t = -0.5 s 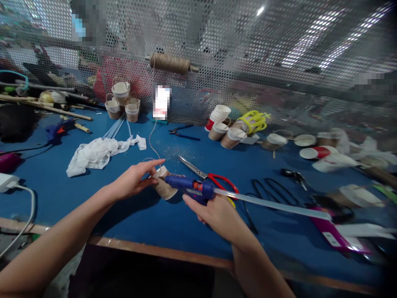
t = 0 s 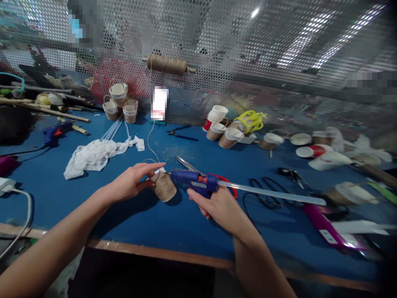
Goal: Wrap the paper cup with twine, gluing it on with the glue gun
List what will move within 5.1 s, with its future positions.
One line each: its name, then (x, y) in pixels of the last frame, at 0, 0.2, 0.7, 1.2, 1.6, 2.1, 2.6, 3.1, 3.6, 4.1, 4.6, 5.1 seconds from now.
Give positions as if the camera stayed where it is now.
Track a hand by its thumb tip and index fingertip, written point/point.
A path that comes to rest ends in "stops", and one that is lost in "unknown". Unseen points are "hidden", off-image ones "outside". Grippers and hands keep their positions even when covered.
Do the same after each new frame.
blue hot glue gun with long glue stick: (196, 181) (196, 184) (197, 181) (194, 186) (196, 184) (197, 180) (198, 181) (197, 185) (191, 190) (194, 189) (195, 181) (211, 163)
right hand: (188, 189)/(193, 198) (187, 192)/(192, 202) (188, 189)/(194, 199) (183, 195)/(193, 206) (186, 193)/(192, 200) (188, 188)/(194, 196) (188, 187)/(195, 199) (187, 192)/(195, 204) (183, 199)/(193, 208) (186, 197)/(194, 208) (186, 188)/(195, 198) (201, 169)/(205, 169)

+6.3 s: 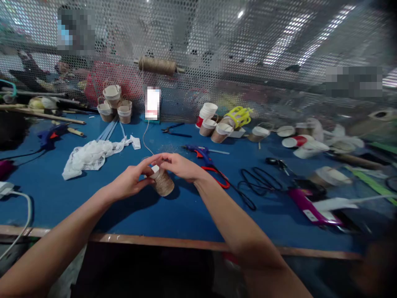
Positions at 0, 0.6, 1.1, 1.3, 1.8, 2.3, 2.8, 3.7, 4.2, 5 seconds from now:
twine-wrapped paper cup: (163, 181) (163, 186) (164, 189) (165, 190) (165, 193) (164, 188) (157, 192) (158, 194) (158, 192) (161, 186)
strand of jute twine: (146, 147) (157, 151) (158, 155) (159, 155) (159, 156) (159, 155) (155, 157) stops
left hand: (153, 179)/(161, 155) (155, 179)/(160, 154) (155, 183)/(162, 157) (154, 184)/(161, 157) (149, 186)/(157, 157) (150, 180)/(159, 159) (161, 189)/(157, 187) (157, 189)/(154, 185) (160, 189)/(156, 187) (163, 184)/(162, 184)
right hand: (157, 163)/(150, 163) (174, 166)/(176, 167) (173, 169)/(175, 170) (173, 170)/(176, 172) (173, 173)/(179, 175) (175, 172)/(182, 174) (166, 179)/(171, 181) (169, 179)/(175, 182) (168, 181)/(173, 182) (167, 182)/(171, 185)

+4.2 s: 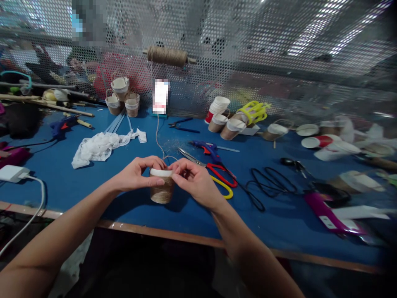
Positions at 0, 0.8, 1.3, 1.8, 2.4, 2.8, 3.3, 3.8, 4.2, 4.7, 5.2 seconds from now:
twine-wrapped paper cup: (161, 185) (165, 180) (165, 176) (164, 176) (164, 165) stops
blue hot glue gun with long glue stick: (209, 149) (209, 149) (209, 149) (208, 145) (196, 162) (189, 166) (190, 166) (190, 167) (193, 165) stops
strand of jute twine: (162, 151) (162, 151) (157, 138) stops
left hand: (164, 182)/(160, 180) (167, 178)/(166, 179) (162, 171)/(159, 173) (159, 172)/(158, 174) (159, 163)/(156, 165) stops
right hand: (172, 176)/(178, 177) (172, 176)/(175, 180) (220, 139)/(218, 141) (207, 147)/(210, 143) (189, 170)/(195, 178) (185, 174)/(186, 180) (186, 173)/(183, 176) (187, 176)/(182, 177) (191, 178)/(182, 178) (189, 169)/(190, 177) (188, 171)/(190, 178)

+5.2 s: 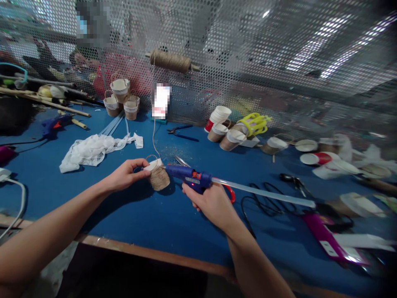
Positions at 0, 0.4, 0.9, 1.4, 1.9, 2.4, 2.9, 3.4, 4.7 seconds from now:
blue hot glue gun with long glue stick: (191, 177) (189, 178) (190, 177) (195, 173) (195, 174) (187, 180) (193, 175) (194, 174) (209, 157)
right hand: (184, 184)/(186, 191) (183, 185)/(185, 194) (182, 186)/(182, 193) (186, 180)/(189, 189) (185, 181)/(187, 189) (181, 188)/(182, 195) (184, 182)/(186, 189) (185, 181)/(187, 187) (204, 155)/(203, 161)

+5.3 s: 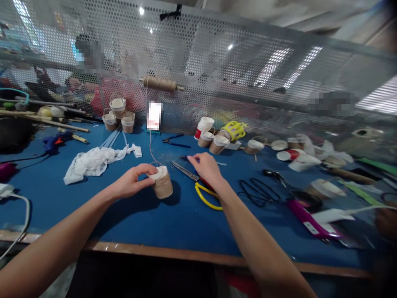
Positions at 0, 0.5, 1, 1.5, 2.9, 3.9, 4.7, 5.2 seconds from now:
twine-wrapped paper cup: (162, 182) (164, 194) (164, 193) (161, 188) (165, 187) stops
strand of jute twine: (151, 152) (156, 161) (159, 161) (163, 162) (153, 158) stops
left hand: (154, 180)/(154, 180) (158, 188)/(157, 191) (158, 187)/(159, 189) (156, 180)/(154, 183) (157, 181)/(154, 184) (165, 190)/(162, 190) (164, 185)/(158, 189) (164, 184)/(159, 189)
right hand: (188, 158)/(188, 162) (167, 173)/(168, 176) (173, 172)/(173, 166) (179, 176)/(176, 176) (169, 191)/(169, 170) (162, 195)/(164, 170) (165, 195)/(163, 170) (166, 196)/(162, 171)

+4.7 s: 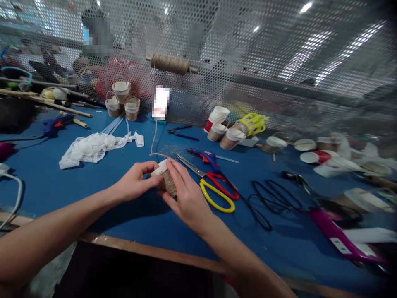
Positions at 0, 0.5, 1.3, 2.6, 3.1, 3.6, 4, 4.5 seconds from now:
twine-wrapped paper cup: (166, 178) (167, 179) (171, 183) (171, 176) (173, 175) (167, 176) (166, 170) (165, 170)
blue hot glue gun with long glue stick: (208, 157) (208, 157) (208, 157) (208, 157) (205, 156) (211, 156) (203, 171) (197, 178)
left hand: (164, 177)/(157, 181) (164, 176)/(158, 181) (167, 178)/(161, 183) (165, 174)/(161, 181) (163, 176)/(161, 179) (161, 173)/(158, 177) (159, 169)/(157, 176) (160, 169)/(159, 175)
right hand: (164, 189)/(164, 160) (165, 189)/(163, 162) (176, 174)/(170, 166) (195, 156)/(195, 156) (207, 150)/(209, 147) (200, 165)/(197, 168) (190, 180)/(193, 187) (190, 187)/(184, 185)

